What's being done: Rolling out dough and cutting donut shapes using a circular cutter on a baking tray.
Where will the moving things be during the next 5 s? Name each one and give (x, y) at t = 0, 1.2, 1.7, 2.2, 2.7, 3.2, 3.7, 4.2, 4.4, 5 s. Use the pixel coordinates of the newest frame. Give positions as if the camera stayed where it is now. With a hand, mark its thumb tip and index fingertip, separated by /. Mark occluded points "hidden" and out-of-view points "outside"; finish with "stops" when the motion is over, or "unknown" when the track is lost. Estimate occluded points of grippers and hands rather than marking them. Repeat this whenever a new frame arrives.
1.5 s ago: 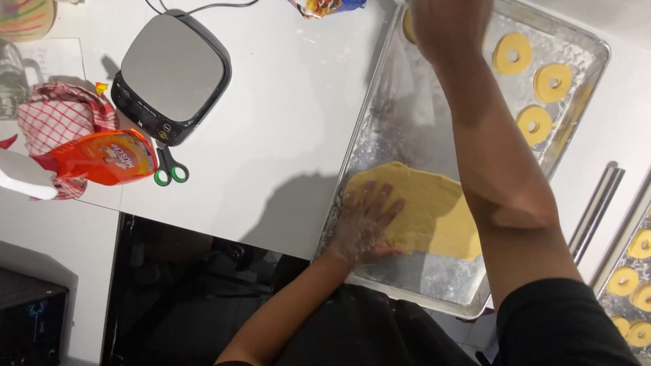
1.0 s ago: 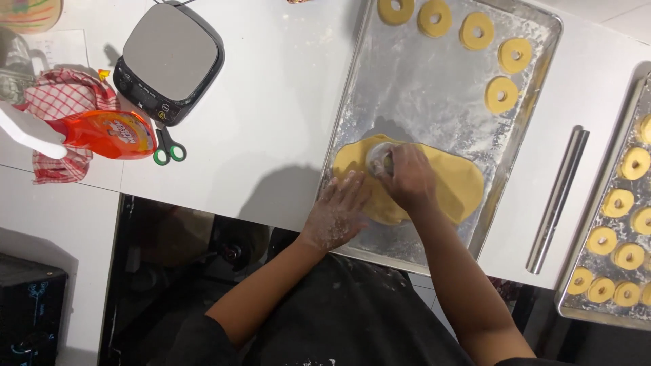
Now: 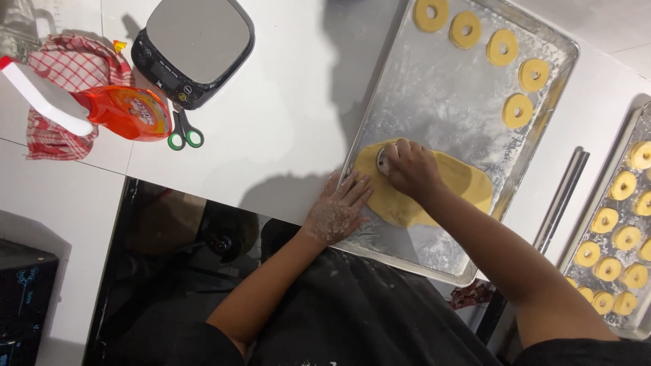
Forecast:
round metal donut cutter: (387, 161) (419, 153) (458, 103) (473, 136) (473, 136) (473, 136) (487, 144) (550, 192) (544, 202) (447, 179)
yellow dough ring: hidden (414, 156) (410, 143) (409, 141) (429, 136) (487, 100) stops
left hand: (369, 219)/(371, 189) (368, 222)/(371, 193) (374, 208)/(377, 186) (411, 141)/(402, 129) (434, 134)/(440, 120) (490, 87)/(485, 74) (486, 110)/(480, 82) (494, 120)/(510, 88) (496, 114)/(509, 87) (377, 183)/(372, 157)
right hand: (388, 161)/(396, 157) (413, 149)/(424, 144) (456, 104)/(465, 98) (420, 149)/(430, 138) (435, 151)/(440, 138) (514, 101)/(517, 92) (480, 150)/(499, 136) (556, 193)/(570, 187) (554, 204)/(567, 198) (447, 183)/(457, 174)

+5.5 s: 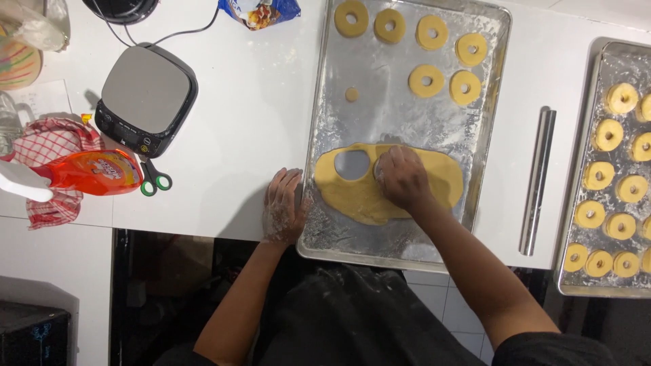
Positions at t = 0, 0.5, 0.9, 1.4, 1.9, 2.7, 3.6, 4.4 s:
round metal donut cutter: (386, 168) (384, 171) (381, 171) (426, 186) (427, 239) (431, 245) stops
yellow dough ring: hidden hidden hidden (393, 166) (393, 166) (389, 168) (395, 168) (404, 106)
small round dough piece: hidden hidden hidden (394, 173) (378, 192) (355, 219) (356, 225) (356, 225)
left hand: (311, 195)/(300, 174) (307, 198)/(301, 178) (306, 199)/(301, 180) (326, 192)/(320, 173) (400, 179)/(395, 171) (352, 229)/(357, 223) (351, 125)/(349, 117) (274, 247)/(276, 232)
right hand: (383, 163)/(386, 160) (384, 161)/(388, 159) (381, 169)/(388, 159) (436, 182)/(433, 180) (424, 244)/(442, 235) (393, 165)/(394, 156) (396, 181)/(391, 165) (407, 98)/(401, 96)

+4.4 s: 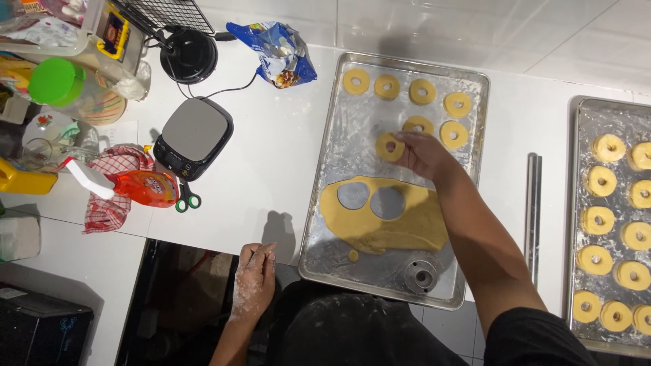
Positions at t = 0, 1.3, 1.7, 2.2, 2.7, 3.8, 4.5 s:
round metal donut cutter: (421, 276) (417, 277) (454, 301) (461, 305) (451, 244) (419, 204) (413, 208)
yellow dough ring: (391, 146) (393, 123) (396, 123) (388, 130) (382, 123) stops
left hand: (271, 257)/(275, 244) (358, 222)/(356, 207) (404, 139)/(408, 113) (396, 133)/(401, 122) (403, 133)/(403, 115) (318, 216)/(310, 196) (311, 215)/(308, 198)
right hand: (392, 139)/(390, 139) (414, 289)/(418, 275) (449, 312)/(462, 299) (455, 320)/(469, 305) (448, 254)/(456, 236) (417, 197)/(423, 199) (415, 202)/(421, 198)

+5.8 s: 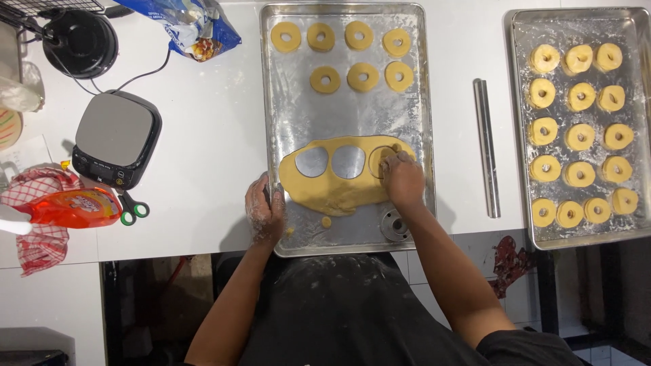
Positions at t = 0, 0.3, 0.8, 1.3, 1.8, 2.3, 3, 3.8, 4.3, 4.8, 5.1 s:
round metal donut cutter: (397, 226) (397, 226) (397, 226) (397, 226) (397, 226) (397, 226) (397, 226) (396, 221) (429, 196) (430, 215) (455, 218)
yellow dough ring: (384, 163) (384, 163) (384, 163) (381, 162) (388, 163) (305, 101) (297, 92) (289, 83) stops
small round dough piece: (395, 161) (402, 160) (401, 184) (401, 207) stops
left hand: (275, 192)/(267, 177) (278, 192)/(267, 178) (279, 193)/(269, 178) (324, 158)/(315, 143) (387, 168)/(381, 163) (304, 93)/(298, 97) (308, 88)/(299, 61) (321, 130)/(313, 110) (359, 232)/(358, 197) (368, 227)/(368, 187) (371, 237)/(379, 194)
right hand: (384, 164)/(386, 161) (401, 162)/(402, 162) (399, 172)/(399, 161) (381, 163)/(387, 152) (390, 166)/(388, 164) (303, 76)/(301, 80) (375, 135)/(379, 124) (395, 236)/(401, 218) (428, 203)/(437, 190) (429, 219)/(433, 211) (451, 223)/(457, 210)

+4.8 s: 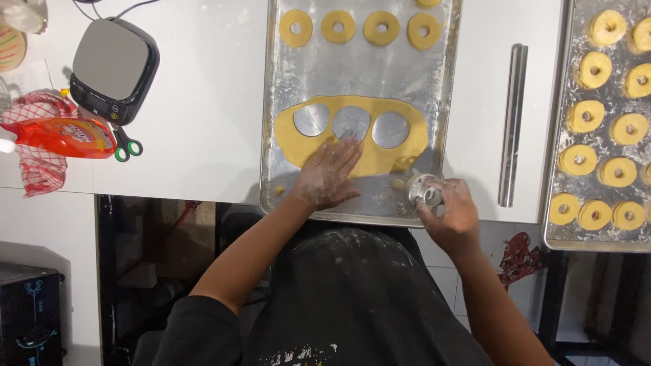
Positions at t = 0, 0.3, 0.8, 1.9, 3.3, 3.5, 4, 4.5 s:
round metal donut cutter: (426, 192) (453, 198) (390, 162) (313, 158) (310, 158) (361, 173) (385, 196) (388, 196)
yellow dough ring: hidden hidden hidden hidden (287, 166) (298, 158) (323, 144) (322, 145)
left hand: (360, 196)/(366, 154) (361, 207)/(376, 163) (371, 216)/(368, 167) (346, 233)/(331, 186) (236, 221)/(235, 203) (270, 194)/(267, 180) (324, 138)/(316, 117) (323, 151)/(322, 139)
right hand: (425, 196)/(430, 188) (448, 203)/(456, 190) (386, 168)/(394, 152) (310, 159)/(307, 151) (311, 153)/(316, 146) (358, 169)/(360, 166) (365, 189)/(383, 177) (325, 157)/(339, 146)

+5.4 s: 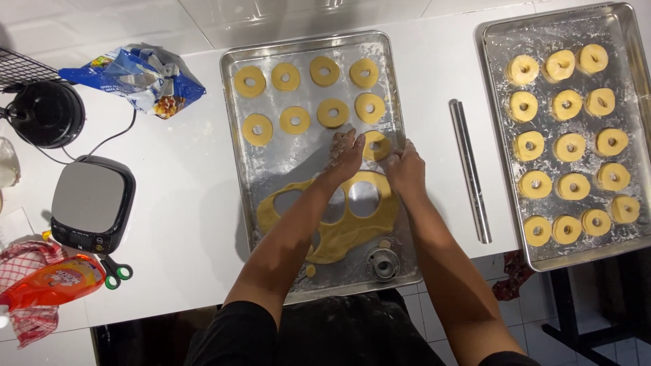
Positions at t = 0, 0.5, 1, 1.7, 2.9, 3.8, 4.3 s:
round metal donut cutter: (384, 264) (384, 264) (387, 260) (452, 221) (451, 215) stops
rolled yellow dough sheet: (334, 221) (334, 221) (334, 221) (334, 221) (336, 223) (351, 250) (326, 223)
left hand: (362, 136)/(355, 135) (318, 181)/(317, 168) (317, 258)/(317, 242) (339, 255)/(340, 247) (290, 218)/(262, 201) (328, 257)/(323, 239) (305, 234)/(303, 229)
right hand: (394, 158)/(406, 143) (402, 219)/(405, 209) (383, 270)/(389, 252) (416, 227)/(428, 211) (389, 204)/(394, 184) (360, 253)/(367, 229) (372, 242)/(376, 222)

